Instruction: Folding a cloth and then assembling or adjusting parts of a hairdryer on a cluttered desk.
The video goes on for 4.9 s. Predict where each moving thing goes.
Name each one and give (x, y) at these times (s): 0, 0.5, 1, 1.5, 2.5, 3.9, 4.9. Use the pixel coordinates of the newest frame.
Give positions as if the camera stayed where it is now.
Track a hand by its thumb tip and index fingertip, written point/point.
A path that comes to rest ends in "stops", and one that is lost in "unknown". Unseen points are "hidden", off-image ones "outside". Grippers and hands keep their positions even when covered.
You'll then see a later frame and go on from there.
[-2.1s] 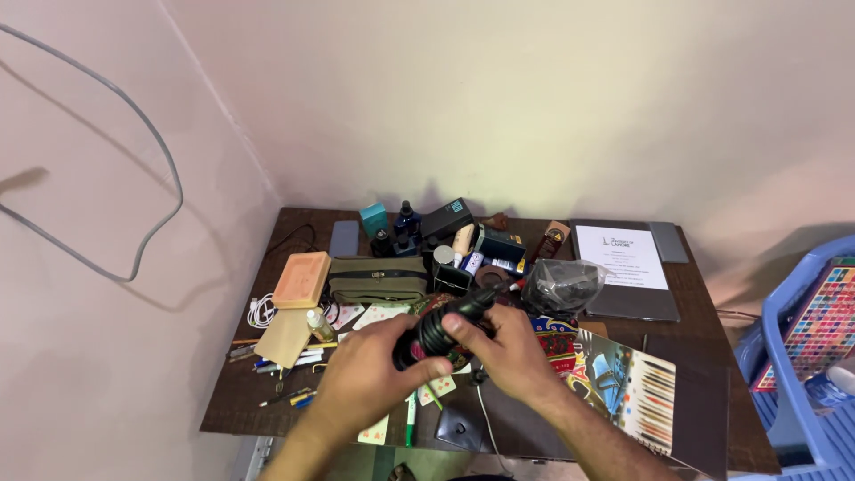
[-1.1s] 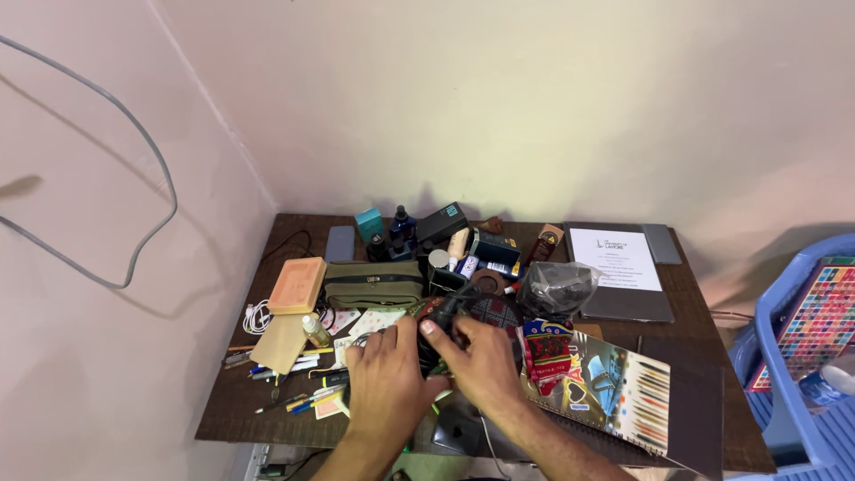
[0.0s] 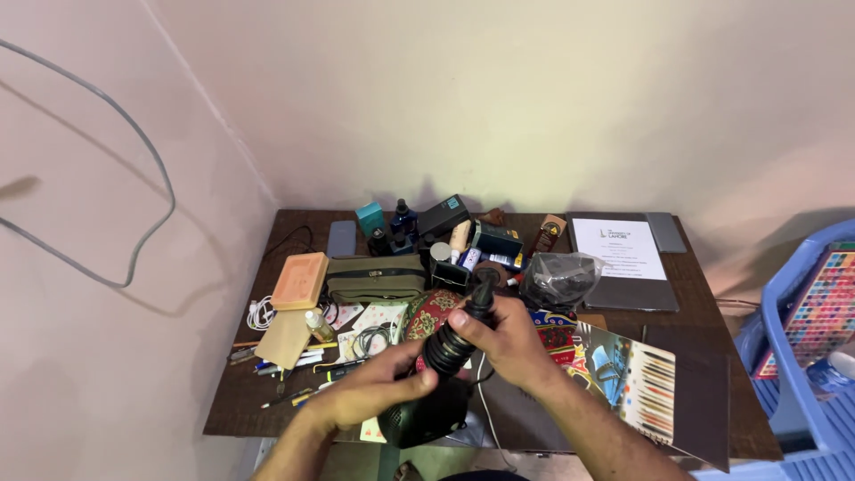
black hairdryer with wrapped cord: (436, 375) (418, 342) (429, 361) (432, 330) (418, 300) (382, 317) (405, 332)
left hand: (433, 378)/(457, 367) (434, 342)/(407, 337) (444, 364)/(439, 340) (449, 345)/(419, 316) (428, 340)/(394, 284) (352, 358)/(351, 295) (374, 364)/(387, 313)
right hand: (458, 320)/(454, 326) (439, 296)/(465, 329) (447, 289)/(464, 315) (435, 297)/(439, 304) (462, 277)/(445, 295) (495, 299)/(500, 280) (539, 266)/(525, 230)

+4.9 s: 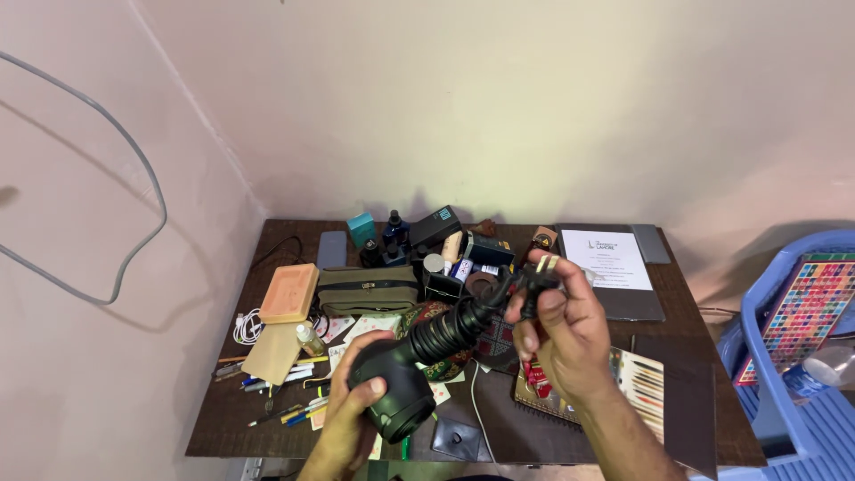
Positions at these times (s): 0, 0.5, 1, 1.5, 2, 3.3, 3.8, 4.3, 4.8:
black hairdryer with wrapped cord: (414, 358) (415, 368) (413, 368) (408, 371) (388, 367) (344, 328) (392, 337) (421, 396) (413, 428)
left hand: (381, 391)/(391, 336) (376, 395)/(398, 342) (372, 395)/(396, 346) (366, 396)/(390, 348) (348, 384)/(376, 346) (300, 351)/(323, 311) (385, 382)/(381, 331) (409, 394)/(389, 361) (391, 368)/(401, 346)
right hand: (552, 291)/(536, 253) (538, 317)/(530, 276) (539, 315)/(527, 277) (531, 323)/(519, 287) (527, 306)/(510, 279) (433, 302)/(453, 261) (418, 332)/(423, 299) (455, 366)/(448, 354) (468, 424)/(446, 371)

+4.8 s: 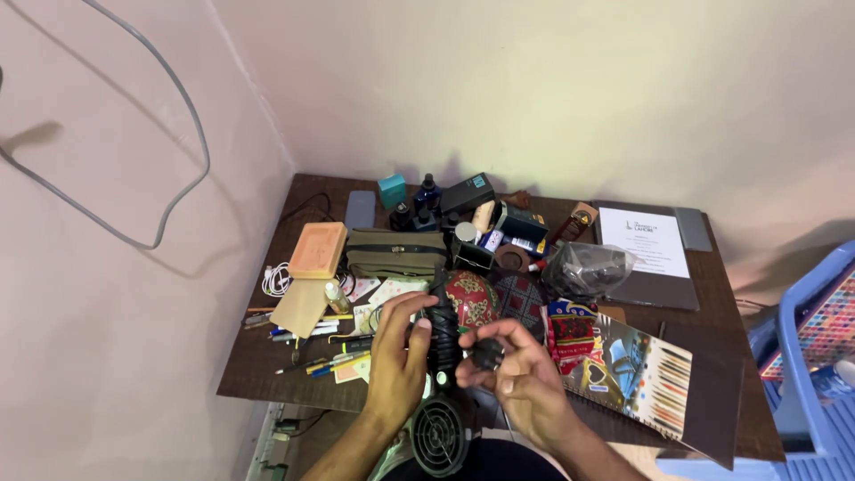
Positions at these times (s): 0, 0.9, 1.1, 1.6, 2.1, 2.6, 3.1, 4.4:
black hairdryer with wrapped cord: (442, 386) (446, 392) (450, 394) (459, 390) (455, 389) (460, 389) (454, 393) (469, 389)
left hand: (423, 326)/(434, 305) (422, 337)/(422, 326) (432, 339)/(420, 318) (470, 363)/(450, 346) (458, 363)/(446, 324) (440, 345)/(443, 342) (426, 346)/(422, 344) (448, 362)/(440, 355)
right hand: (499, 388)/(479, 335) (479, 327)/(486, 310) (469, 329)/(462, 316) (506, 217)/(499, 202) (516, 282)/(509, 264) (488, 298)/(480, 265) (466, 328)/(457, 311) (462, 349)/(452, 342)

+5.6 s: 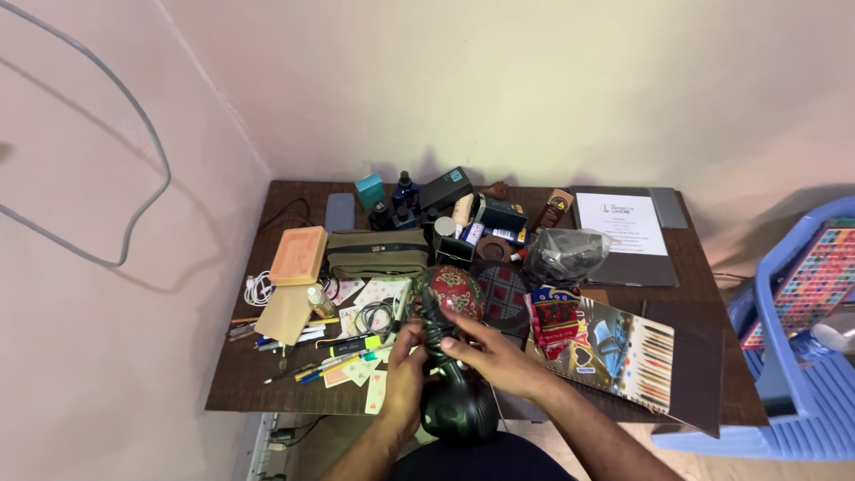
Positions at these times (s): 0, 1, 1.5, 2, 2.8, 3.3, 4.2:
black hairdryer with wrapped cord: (452, 375) (468, 377) (468, 376) (468, 375) (478, 374) stops
left hand: (428, 348)/(433, 336) (449, 333)/(433, 309) (459, 334)/(441, 315) (441, 327)/(440, 323) (450, 338)/(443, 326) (460, 347)/(449, 340) (460, 348)/(446, 349)
right hand: (446, 347)/(443, 310) (487, 360)/(470, 340) (515, 354)/(504, 354) (515, 328)/(499, 321) (468, 327)/(484, 321) (472, 341)/(460, 321) (478, 341)/(473, 326)

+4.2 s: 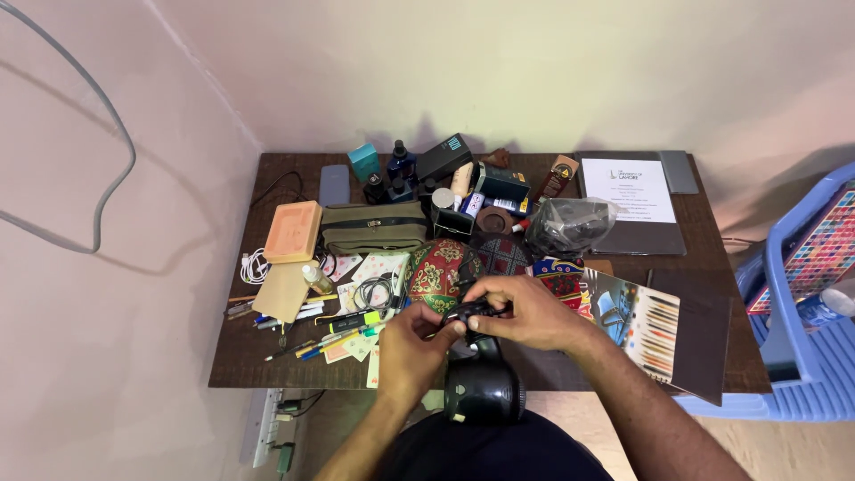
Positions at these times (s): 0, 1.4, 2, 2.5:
black hairdryer with wrapped cord: (481, 359) (479, 359) (476, 350) (415, 353)
left hand: (458, 332)/(443, 333) (447, 320)/(447, 315) (390, 326)/(398, 308) (370, 320)/(378, 300)
right hand: (476, 324)/(471, 309) (451, 350)/(485, 289) (466, 357)/(472, 273) (400, 362)/(398, 273)

